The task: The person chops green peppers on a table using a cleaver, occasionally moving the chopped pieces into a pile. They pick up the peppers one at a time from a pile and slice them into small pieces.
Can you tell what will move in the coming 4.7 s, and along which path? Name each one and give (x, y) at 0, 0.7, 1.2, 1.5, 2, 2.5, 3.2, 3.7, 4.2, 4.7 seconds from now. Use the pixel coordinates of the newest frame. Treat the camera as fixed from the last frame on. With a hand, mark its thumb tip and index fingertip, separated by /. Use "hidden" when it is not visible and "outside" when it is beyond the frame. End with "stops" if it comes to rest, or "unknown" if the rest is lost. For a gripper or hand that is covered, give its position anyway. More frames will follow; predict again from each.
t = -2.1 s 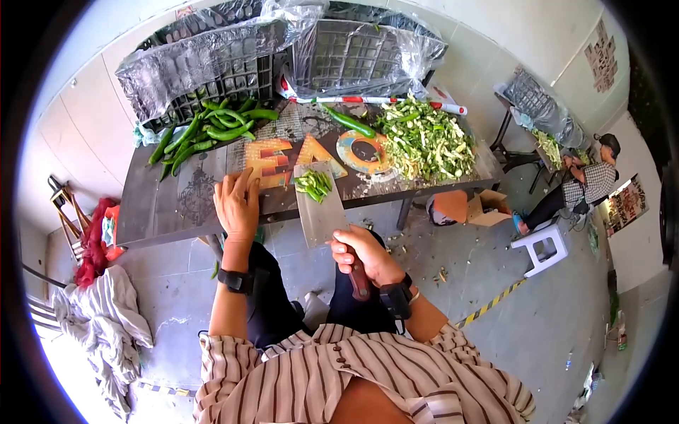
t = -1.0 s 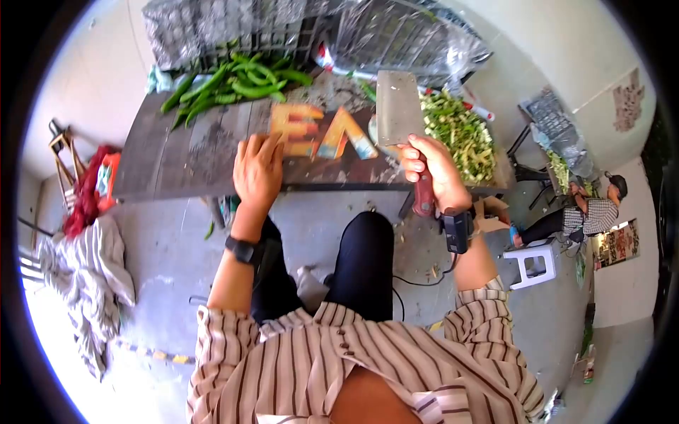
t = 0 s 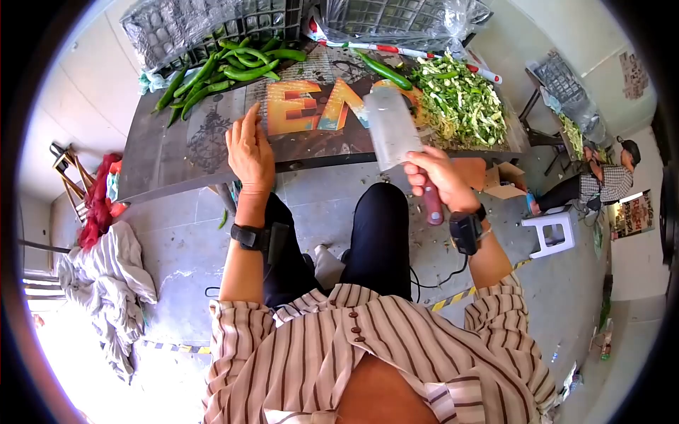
cleaver with reddish wooden handle: (400, 146) (415, 145) (430, 144) (445, 144) (438, 166) (454, 199) (355, 186) (438, 194) (435, 202) (430, 202)
left hand: (256, 125)/(259, 104) (261, 123)/(264, 107) (265, 123)/(268, 107) (266, 122)/(267, 108) (267, 123)/(271, 109) (266, 124)/(268, 110) (264, 126)/(266, 113) (270, 91)/(267, 67) (277, 67)/(267, 49) (271, 83)/(278, 58)
right hand: (407, 154)/(409, 158) (423, 153)/(422, 160) (435, 150)/(433, 154) (450, 152)/(446, 160) (443, 176)/(437, 188) (456, 216)/(451, 226) (368, 206)/(370, 212) (439, 216)/(434, 221) (438, 224)/(434, 229) (434, 225)/(431, 229)

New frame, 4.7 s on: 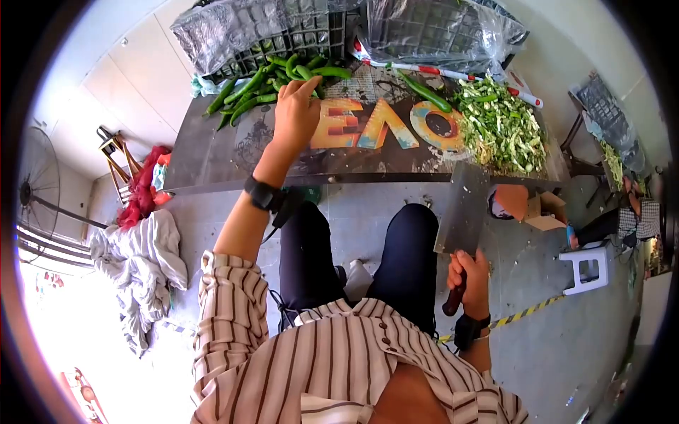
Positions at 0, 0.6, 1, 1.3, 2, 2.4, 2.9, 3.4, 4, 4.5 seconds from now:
cleaver with reddish wooden handle: (460, 227) (447, 202) (413, 174) (382, 162) (368, 150) (370, 157) (417, 143) (480, 137) (411, 149) (378, 136)
green pepper: (311, 89) (354, 141) (341, 145) (341, 145) (339, 146) (341, 149) (340, 147) (351, 139) (351, 154) (351, 151)
left hand: (313, 100)/(319, 76) (360, 146)/(363, 134) (341, 146)/(343, 138) (343, 145)/(341, 140) (344, 146)/(347, 139) (343, 149)/(347, 143) (344, 151)/(347, 143) (353, 142)/(361, 132) (357, 163)/(361, 152) (359, 162)/(360, 154)
right hand: (461, 250)/(458, 254) (448, 232)/(447, 237) (423, 197)/(422, 172) (385, 176)/(386, 150) (367, 155)/(367, 138) (374, 166)/(373, 148) (421, 149)/(415, 139) (483, 151)/(481, 149) (414, 183)/(417, 188) (399, 167)/(405, 167)

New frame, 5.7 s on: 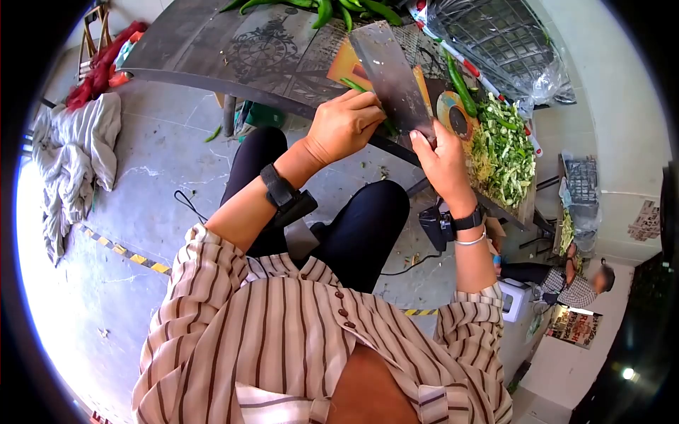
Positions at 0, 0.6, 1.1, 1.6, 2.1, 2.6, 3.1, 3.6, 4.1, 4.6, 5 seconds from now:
cleaver with reddish wooden handle: (398, 93) (378, 72) (351, 48) (472, 110) (469, 204) (464, 215) (452, 214) (446, 213) (447, 191) (441, 186) (448, 154)
green pepper: (371, 102) (371, 103) (377, 102) (383, 107) (383, 109) (422, 91) (402, 112) (401, 119) (412, 128) stops
left hand: (377, 120)/(382, 117) (375, 122)/(382, 118) (378, 121)/(385, 117) (376, 109)/(403, 97) (378, 108)/(387, 106) (429, 95)/(441, 67) (394, 106)/(404, 86) (396, 122)/(409, 111) (407, 132)/(414, 124) stops
right hand: (413, 133)/(418, 132) (397, 110)/(405, 112) (374, 79)/(378, 76) (462, 143)/(458, 147) (453, 226)/(448, 230) (446, 236)/(442, 242) (435, 236)/(429, 239) (432, 236)/(425, 239) (438, 221)/(451, 193) (439, 210)/(448, 183) (448, 171)/(452, 149)

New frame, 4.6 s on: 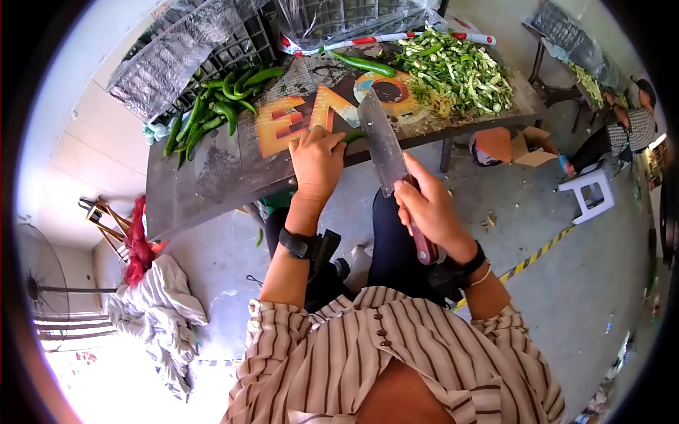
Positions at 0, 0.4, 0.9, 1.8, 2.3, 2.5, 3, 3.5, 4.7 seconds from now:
cleaver with reddish wooden handle: (388, 162) (376, 132) (370, 129) (401, 144) (421, 154) (420, 156) (418, 156) (417, 153) (347, 116)
right hand: (397, 184)/(398, 153) (381, 147)/(382, 124) (375, 140)/(370, 128) (412, 154)/(405, 131) (434, 167)/(427, 165) (434, 171)/(426, 170) (433, 171)/(430, 176) (433, 165)/(428, 169) (378, 127)/(385, 123)

